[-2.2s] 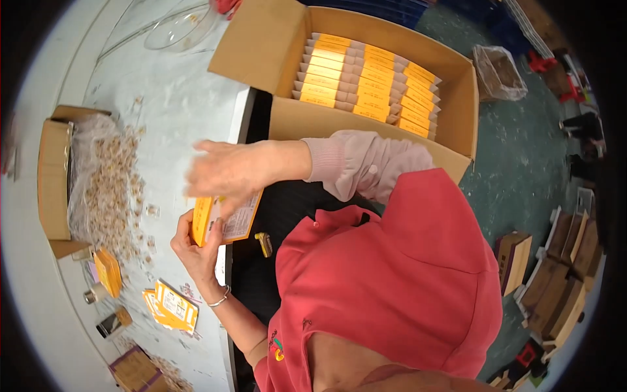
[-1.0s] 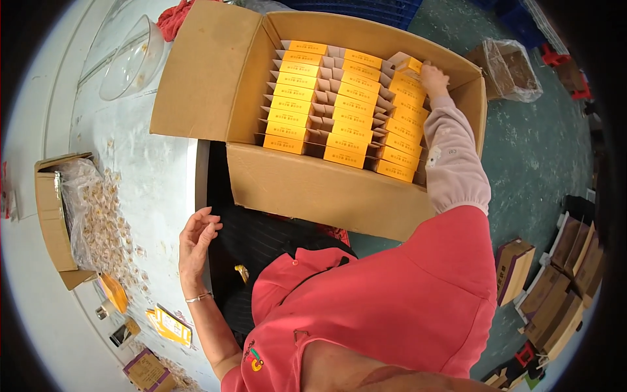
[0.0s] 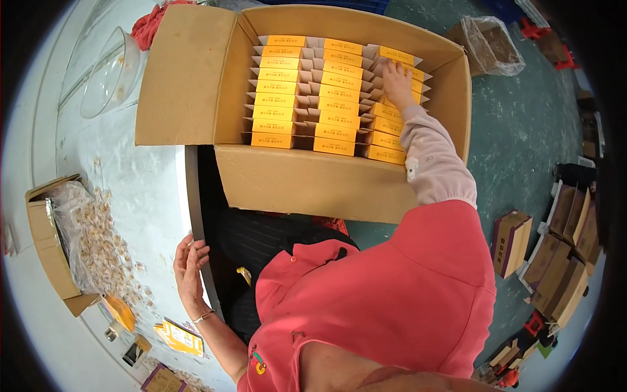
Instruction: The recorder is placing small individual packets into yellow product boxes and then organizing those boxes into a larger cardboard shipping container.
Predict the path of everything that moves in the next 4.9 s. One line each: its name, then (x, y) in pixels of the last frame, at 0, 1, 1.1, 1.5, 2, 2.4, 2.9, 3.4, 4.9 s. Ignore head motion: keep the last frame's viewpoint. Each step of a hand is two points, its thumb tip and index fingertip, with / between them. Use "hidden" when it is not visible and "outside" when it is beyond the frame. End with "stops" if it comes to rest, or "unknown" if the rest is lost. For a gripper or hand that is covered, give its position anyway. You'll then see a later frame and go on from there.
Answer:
yellow product box: (183, 338) (183, 338) (183, 338) (183, 338) (183, 338) (185, 330) (174, 336) (174, 319) (159, 335)
left hand: (194, 246)/(193, 234) (183, 282)/(180, 268) (183, 284)/(181, 269) (186, 299)/(184, 285) (194, 277)/(192, 266) (192, 331)/(188, 352) (179, 345)/(179, 344) (168, 322)/(160, 318) (171, 309)/(157, 314)
right hand: (391, 74)/(388, 56) (427, 91)/(432, 95) (423, 97)/(424, 101) (424, 100)/(424, 103) (397, 86)/(401, 67) (351, 44)/(356, 31) (145, 269)/(129, 268) (159, 303)/(157, 297) (152, 287)/(142, 283)

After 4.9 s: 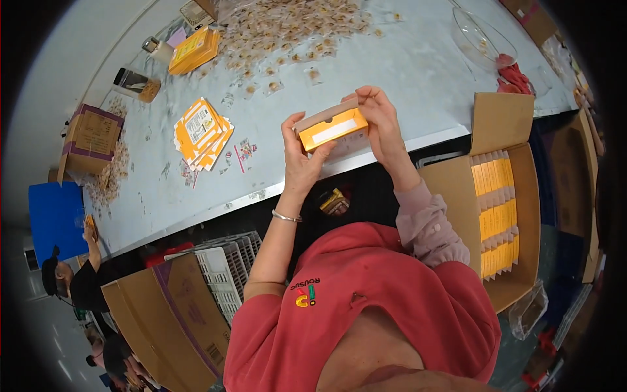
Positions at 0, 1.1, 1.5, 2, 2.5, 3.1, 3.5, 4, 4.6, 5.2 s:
yellow product box: (333, 130) (227, 150) (227, 150) (227, 150) (227, 150) (239, 145) (277, 133) (294, 123) (297, 98) (309, 112)
bunch of small clear packets: hidden (360, 88) (356, 92) (354, 106) (349, 107) (350, 117) (344, 115) hidden hidden hidden
left hand: (332, 136)/(301, 112) (276, 117)/(244, 98) (369, 110)/(355, 78) (309, 92)/(290, 73) (348, 125)/(343, 103) (238, 173)/(247, 123) (285, 161)/(278, 110) (295, 150)/(292, 105) (311, 122)/(279, 81) (282, 93)/(280, 86)
right hand: (363, 110)/(361, 95) (372, 61)/(369, 49) (365, 88)/(362, 77) (415, 78)/(407, 72) (361, 89)/(361, 73) (334, 73)/(322, 65) (341, 137)/(326, 99) (347, 119)/(338, 82) (309, 89)/(296, 64) (326, 91)/(329, 78)

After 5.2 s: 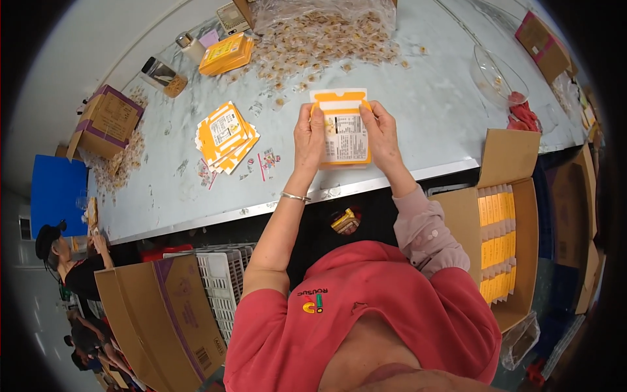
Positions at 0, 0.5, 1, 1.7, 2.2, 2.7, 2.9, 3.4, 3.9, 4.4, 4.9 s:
yellow product box: (342, 131) (345, 141) (345, 141) (358, 144) (491, 159) (480, 218) hidden hidden hidden hidden hidden
yellow product box: (223, 128) (223, 128) (223, 128) (223, 128) (223, 128) (223, 128) (223, 128) (216, 133) (202, 132) (280, 142) (312, 135)
left hand: (318, 111)/(315, 103) (343, 152)/(331, 133) (345, 156)/(325, 138) (352, 153)/(332, 137) (327, 128)/(314, 100) (274, 136)/(272, 128) (224, 155)/(221, 150) (213, 149)/(209, 158) (190, 152)/(196, 156) (248, 145)/(248, 146) (303, 130)/(307, 130)
right hand: (356, 114)/(360, 103) (367, 126)/(362, 118) (371, 124)/(362, 110) (399, 126)/(395, 99) (496, 178)/(501, 164) (476, 230)/(485, 223) (479, 221)/(475, 217) (510, 189)/(511, 181) (367, 123)/(359, 100) (292, 111)/(286, 98) (307, 99)/(309, 93)

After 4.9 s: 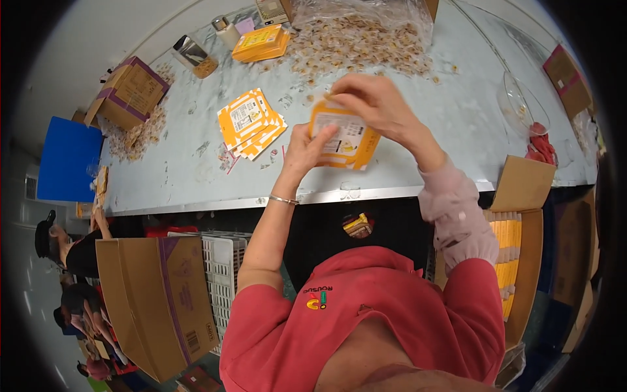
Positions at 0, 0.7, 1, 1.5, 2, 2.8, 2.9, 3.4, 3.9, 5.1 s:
yellow product box: (344, 135) (357, 143) (363, 143) (342, 152) (280, 155) (283, 152) (283, 152) (283, 152) (287, 160) (303, 154)
bunch of small clear packets: hidden hidden hidden hidden (327, 83) (378, 107) (380, 113) (366, 140) stops
left hand: (335, 129)/(337, 129) (343, 127)/(332, 118) (362, 147)/(341, 127) (336, 147)/(328, 136) (272, 159)/(247, 154) (398, 128)/(391, 101) (397, 129)/(393, 108) (329, 123)/(334, 98) (273, 187)/(298, 141) (301, 178)/(301, 131)
right hand: (346, 99)/(348, 94) (379, 127)/(380, 123) (387, 137)/(389, 122) (361, 122)/(355, 107) (312, 98)/(313, 81) (386, 88)/(387, 79) (397, 100)/(397, 90) (422, 122)/(417, 104) (384, 139)/(379, 116) (419, 125)/(422, 109)

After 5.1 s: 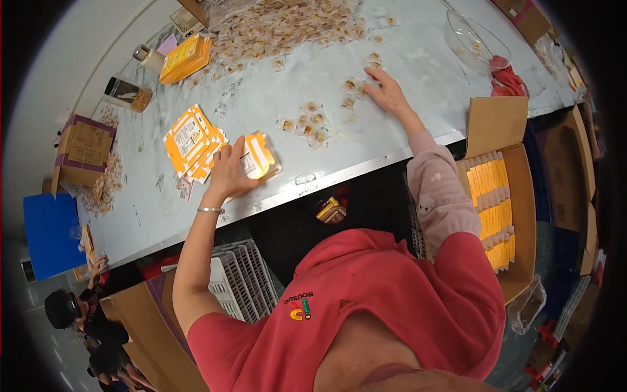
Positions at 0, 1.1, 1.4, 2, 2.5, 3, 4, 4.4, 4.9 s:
yellow product box: (249, 160) (273, 139) (270, 141) (275, 121) (302, 149) (312, 147) (423, 195) (497, 192) hidden
bunch of small clear packets: (309, 124) (295, 115) hidden hidden hidden hidden hidden hidden hidden
left hand: (257, 182)/(242, 136) (294, 157)/(263, 120) (291, 156)/(259, 122) (296, 136)/(244, 115) (279, 122)/(269, 119) (312, 159)/(296, 142) (393, 176)/(389, 153) (366, 125)/(366, 105) (194, 157)/(173, 164)
right hand: (363, 90)/(362, 72) (290, 94)/(284, 101) (278, 103)/(276, 101) (293, 131)/(305, 96) (317, 115)/(319, 110) (331, 127)/(326, 116) (440, 195)/(441, 169) (496, 207)/(503, 202) (480, 190)/(479, 185)

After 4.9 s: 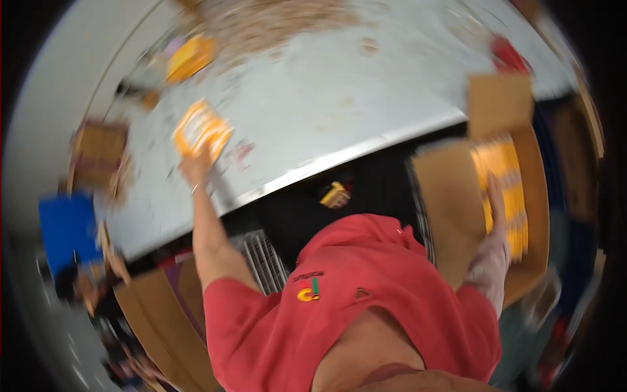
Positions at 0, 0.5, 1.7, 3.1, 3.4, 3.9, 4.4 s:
yellow product box: (197, 127) (183, 132) (266, 128) (273, 124) (280, 135) (286, 134) (285, 135)
left hand: (198, 155)/(179, 163) (190, 141)/(185, 157) (236, 120)/(236, 130) (253, 117)/(256, 104) (255, 120)/(260, 111) (289, 136)/(264, 123) (263, 130)/(268, 119)
right hand: (486, 171)/(486, 166) (470, 99)/(468, 91) (288, 92)/(294, 87) (299, 98)/(293, 70) (299, 107)/(298, 96) (311, 109)/(310, 93) (295, 94)/(286, 88)

